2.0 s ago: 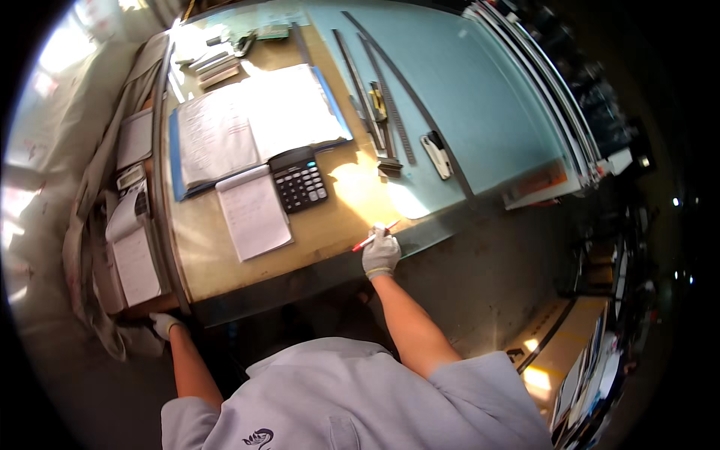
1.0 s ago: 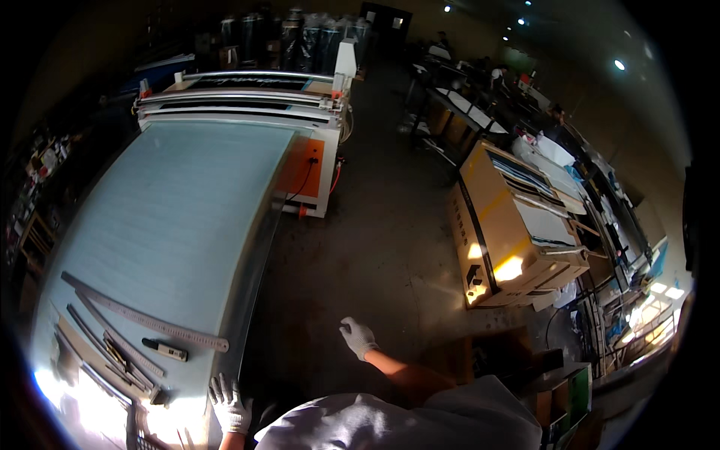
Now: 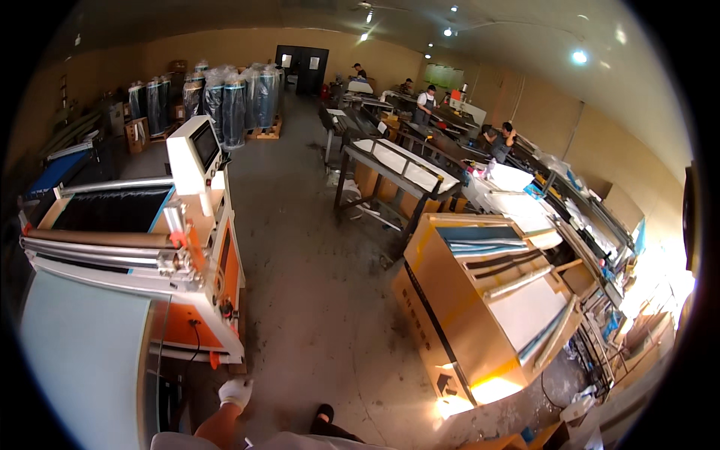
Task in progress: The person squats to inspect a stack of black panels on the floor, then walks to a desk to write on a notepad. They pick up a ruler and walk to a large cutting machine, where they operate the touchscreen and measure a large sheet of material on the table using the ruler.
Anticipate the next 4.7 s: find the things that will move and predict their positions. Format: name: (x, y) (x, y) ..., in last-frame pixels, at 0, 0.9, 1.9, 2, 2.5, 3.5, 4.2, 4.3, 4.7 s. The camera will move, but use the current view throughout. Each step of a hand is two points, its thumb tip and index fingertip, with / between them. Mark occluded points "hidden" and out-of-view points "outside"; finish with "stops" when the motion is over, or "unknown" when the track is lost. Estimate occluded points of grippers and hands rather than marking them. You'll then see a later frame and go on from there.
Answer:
left hand: (251, 381)/(246, 386) (261, 254)/(256, 262) (233, 217)/(236, 219) (223, 191)/(225, 193) (214, 183)/(216, 185) (186, 146)/(187, 149) (174, 161)/(176, 161) (172, 157)/(173, 157) (167, 138)/(167, 140)
right hand: outside (383, 290)/(387, 292) (298, 180)/(300, 183) (300, 180)/(301, 181) (279, 168)/(281, 169) (248, 146)/(249, 147) (220, 144)/(222, 146) (212, 140)/(214, 142) (204, 137)/(205, 139)

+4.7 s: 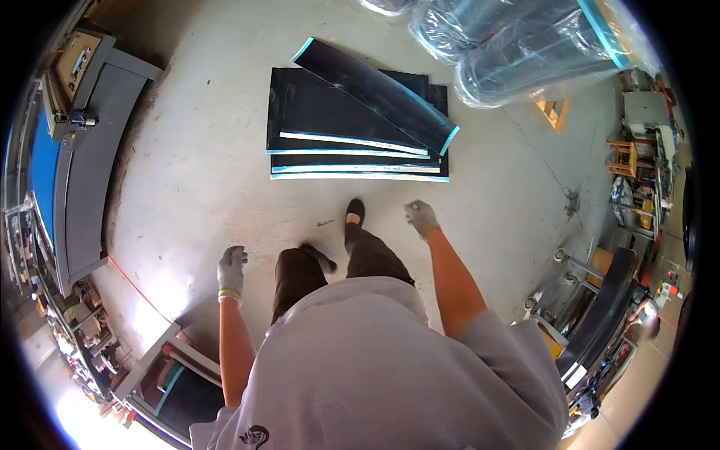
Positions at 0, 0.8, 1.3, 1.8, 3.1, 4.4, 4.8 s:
left hand: (238, 250)/(242, 249) (171, 196)/(174, 199) (175, 210)/(179, 213) (176, 217)/(178, 222) (176, 241)/(178, 245) (214, 202)/(217, 206) (260, 172)/(264, 173)
right hand: (404, 208)/(406, 210) (295, 216)/(302, 220) (313, 252)/(316, 256) (317, 278)/(319, 280) (321, 278)/(322, 281) (311, 271)/(310, 274) (274, 178)/(276, 180)

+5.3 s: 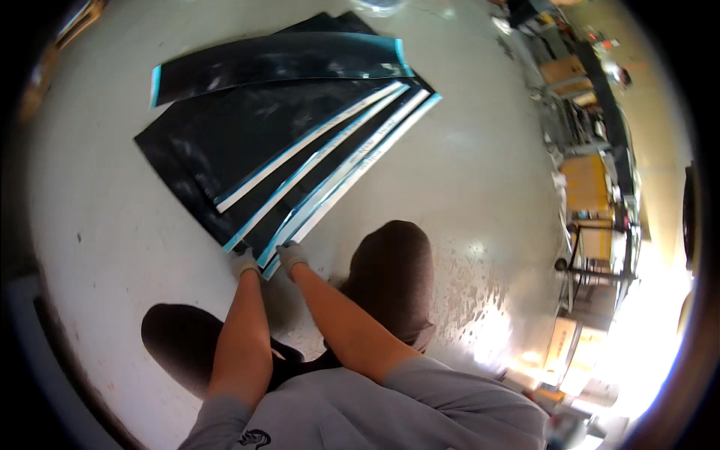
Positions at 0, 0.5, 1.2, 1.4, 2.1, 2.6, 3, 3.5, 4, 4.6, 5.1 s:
black sheet with white and blue taped edge: (306, 183) (307, 165) (319, 146) (317, 147) (315, 150) (297, 126) (278, 156) (284, 147) (276, 140) (290, 109) (266, 139)
left hand: (248, 244)/(244, 251) (201, 215)/(206, 216) (222, 224)/(232, 218) (215, 219)/(224, 215) (228, 217)/(235, 215) (192, 158)/(192, 152) (207, 215)/(211, 212) (217, 213)/(226, 214) (206, 177)/(215, 172) (199, 108)/(211, 105) (210, 179)/(218, 180)
right hand: (277, 245)/(285, 247) (276, 188)/(282, 178) (259, 173)/(274, 162) (260, 181)/(287, 175) (272, 183)/(282, 179) (260, 219)/(259, 223) (259, 215)/(257, 213) (263, 230)/(262, 228) (254, 216)/(251, 221) (252, 238)/(246, 229) (258, 249)/(255, 235)

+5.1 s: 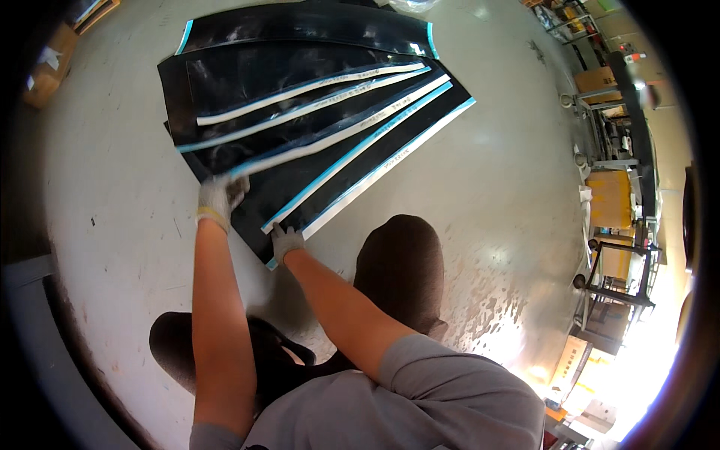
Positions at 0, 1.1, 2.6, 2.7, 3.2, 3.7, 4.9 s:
black sheet with white and blue taped edge: (292, 133) (331, 121) (296, 138) (296, 139) (299, 139) (302, 139) (286, 151)
left hand: (231, 171)/(239, 173) (257, 121)/(262, 126) (230, 192)/(231, 197) (233, 202)/(233, 207) (235, 207)/(241, 211) (241, 182)/(248, 189) (234, 197)/(234, 204)
right hand: (278, 246)/(276, 230) (280, 243)/(286, 237) (279, 255)/(289, 262) (280, 253)/(289, 267) (284, 274)/(287, 259) (291, 240)/(298, 252) (276, 195)/(271, 203)

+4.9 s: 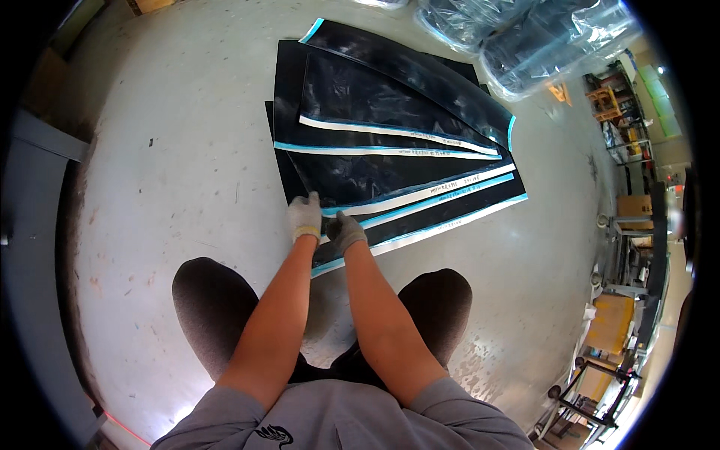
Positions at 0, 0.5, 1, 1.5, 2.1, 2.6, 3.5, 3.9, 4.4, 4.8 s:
wide black sheet with blue taped edge: (349, 139) (361, 141) (386, 138) (386, 132) (378, 135) (388, 136) (372, 152) (366, 150) stops
left hand: (316, 193)/(310, 199) (294, 140)/(292, 138) (344, 112)/(337, 99) (333, 98)/(328, 85) (329, 101)/(319, 93) (342, 97)/(335, 88) (316, 142)/(312, 134) (301, 137)/(296, 133) (293, 202)/(289, 196) (98, 366)/(96, 362)
right hand: (343, 210)/(336, 214) (346, 218)/(339, 223) (337, 217)/(329, 219) (327, 219)/(320, 222) (317, 243)/(313, 247) (318, 246)/(313, 249) (324, 245)/(321, 248) (317, 228)/(310, 233) (405, 251)/(394, 253) (528, 412)/(526, 413)

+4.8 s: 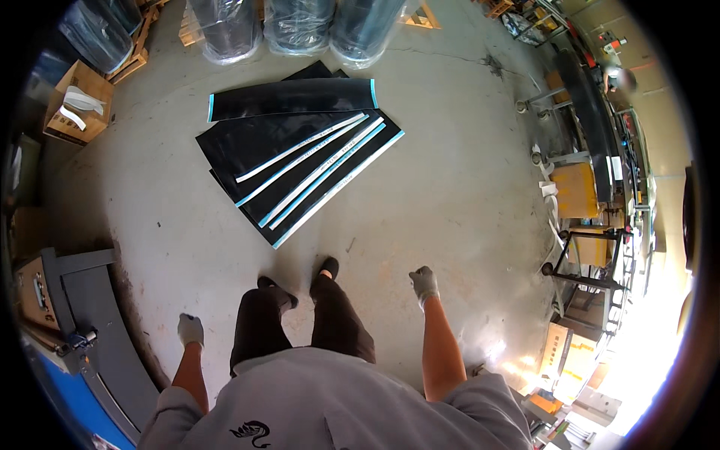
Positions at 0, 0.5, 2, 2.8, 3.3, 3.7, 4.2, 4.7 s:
left hand: (193, 316)/(192, 318) (225, 296)/(216, 300) (435, 300)/(418, 298) (572, 303)/(570, 297) (562, 306)/(561, 301) (574, 352)/(575, 346) (563, 381)/(564, 376) (549, 408)/(551, 404)
right hand: (407, 274)/(410, 275) (402, 355)/(404, 357) (477, 379)/(478, 383) (478, 387)/(475, 386) (542, 380)/(540, 380) (519, 396)/(516, 396) (521, 422)/(517, 422) (509, 436)/(506, 435)

